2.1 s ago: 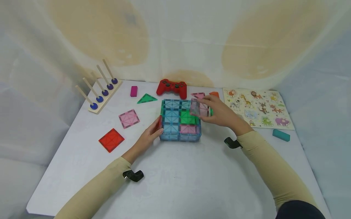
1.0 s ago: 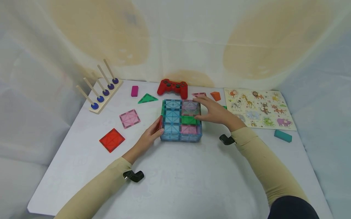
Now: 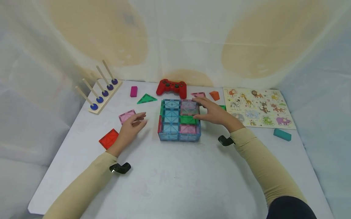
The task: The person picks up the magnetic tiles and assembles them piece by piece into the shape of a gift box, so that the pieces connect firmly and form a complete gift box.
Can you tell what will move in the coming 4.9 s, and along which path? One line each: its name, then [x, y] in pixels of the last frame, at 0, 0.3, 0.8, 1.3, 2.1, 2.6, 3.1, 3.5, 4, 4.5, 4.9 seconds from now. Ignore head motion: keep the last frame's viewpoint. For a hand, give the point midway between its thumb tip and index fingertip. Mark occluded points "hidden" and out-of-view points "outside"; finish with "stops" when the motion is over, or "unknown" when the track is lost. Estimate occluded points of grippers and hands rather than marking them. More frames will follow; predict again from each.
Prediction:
pink square magnetic tile: [128, 117] [130, 119] [130, 118] [134, 115] [164, 107] [171, 107] stops
left hand: [147, 117] [137, 116] [132, 118] [137, 114] [167, 107] [175, 108] [174, 108] [170, 107] [165, 108] stops

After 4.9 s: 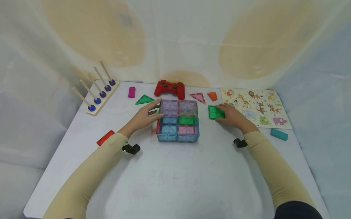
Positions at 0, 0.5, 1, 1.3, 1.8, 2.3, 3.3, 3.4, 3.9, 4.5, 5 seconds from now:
green square magnetic tile: [217, 113] [215, 116] [215, 117] [208, 120] [192, 124] [189, 125] stops
red square magnetic tile: [106, 138] [106, 138] [106, 138] [106, 138] [106, 138] [106, 138] [106, 138] [106, 138] [106, 138] [114, 140] [123, 130]
left hand: [163, 107] [163, 107] [163, 107] [163, 107] [163, 107] [163, 107] [152, 108] [147, 109] [126, 123] [117, 136] [127, 130]
right hand: [216, 114] [215, 117] [214, 118] [207, 122] [192, 126] [189, 127] [192, 126] [192, 126] unknown

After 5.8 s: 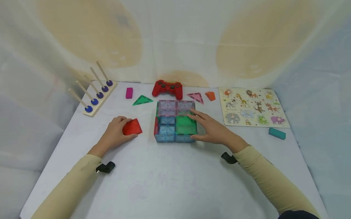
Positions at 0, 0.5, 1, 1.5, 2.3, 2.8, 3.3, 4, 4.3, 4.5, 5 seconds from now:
red square magnetic tile: [131, 127] [137, 121] [160, 122] [166, 125] stops
left hand: [135, 127] [140, 120] [163, 121] [169, 125] [170, 125] [159, 117] [139, 104] [141, 99] stops

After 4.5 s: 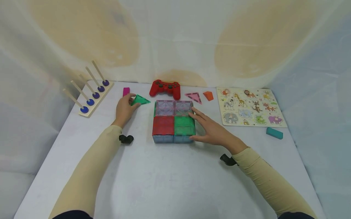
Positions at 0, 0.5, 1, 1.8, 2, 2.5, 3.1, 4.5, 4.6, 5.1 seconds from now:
green triangular magnetic tile: [139, 100] [139, 103] [140, 104] [165, 111] stops
pink triangular magnetic tile: [194, 97] [194, 97] [194, 97] [194, 97] [194, 97] [194, 97] [194, 97] [193, 98] [194, 98] [199, 104]
left hand: [139, 100] [138, 100] [139, 100] [164, 108] [167, 110] [164, 112] [160, 113] [158, 115] stops

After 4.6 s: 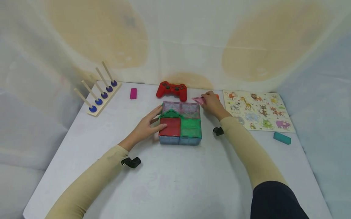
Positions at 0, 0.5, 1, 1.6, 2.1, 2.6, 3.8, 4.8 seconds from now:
pink triangular magnetic tile: [200, 100] [205, 106] [212, 105] [197, 111] [191, 114] [191, 115] [191, 115] [186, 116]
right hand: [202, 100] [207, 105] [215, 103] [200, 108] [191, 114] [194, 115] [198, 125] [194, 127]

